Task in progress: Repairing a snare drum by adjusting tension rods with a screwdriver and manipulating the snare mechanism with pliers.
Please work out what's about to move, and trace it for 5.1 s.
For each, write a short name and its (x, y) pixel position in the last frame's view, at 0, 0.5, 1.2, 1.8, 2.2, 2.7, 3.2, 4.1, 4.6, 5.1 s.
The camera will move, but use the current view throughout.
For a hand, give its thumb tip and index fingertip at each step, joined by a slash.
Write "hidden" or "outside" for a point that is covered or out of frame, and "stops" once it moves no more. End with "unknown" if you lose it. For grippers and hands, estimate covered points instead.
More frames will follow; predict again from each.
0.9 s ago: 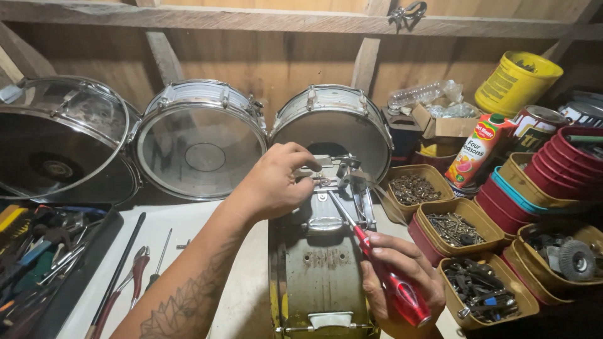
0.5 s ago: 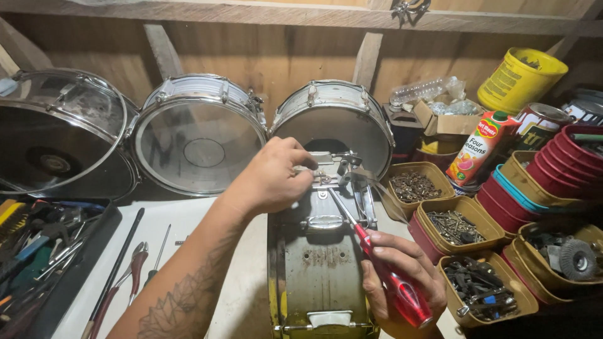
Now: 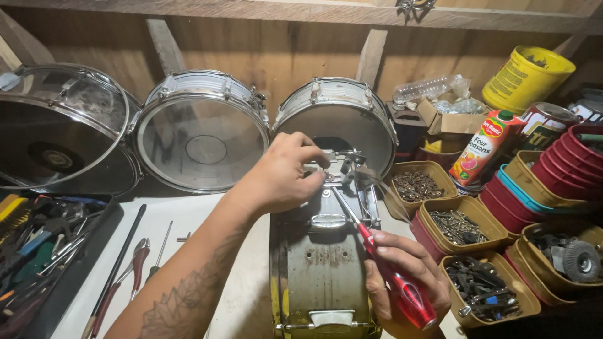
left hand: (319, 173)/(328, 168) (302, 173)/(306, 173) (300, 178)/(303, 177) (300, 180)/(305, 180) (300, 182)/(304, 181) (300, 182)/(305, 181) (299, 183)/(305, 182) (315, 190)/(328, 179) (304, 179)/(293, 194) (351, 162)/(334, 158)
right hand: (370, 261)/(380, 251) (370, 262)/(381, 252) (371, 263)/(383, 256) (374, 270)/(391, 263) (366, 275)/(393, 264) (378, 271)/(397, 266) stops

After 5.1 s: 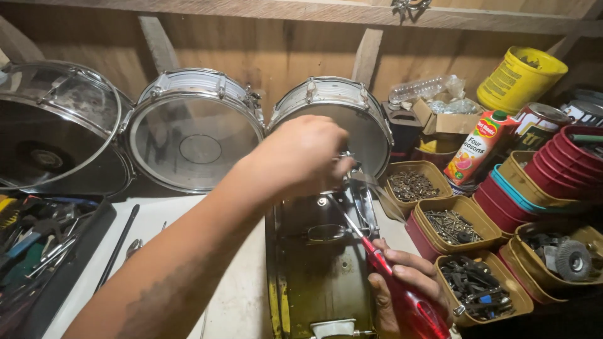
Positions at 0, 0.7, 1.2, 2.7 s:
left hand: (346, 164)/(329, 160) (375, 177)/(364, 172) (296, 188)/(279, 194) (301, 187)/(306, 175)

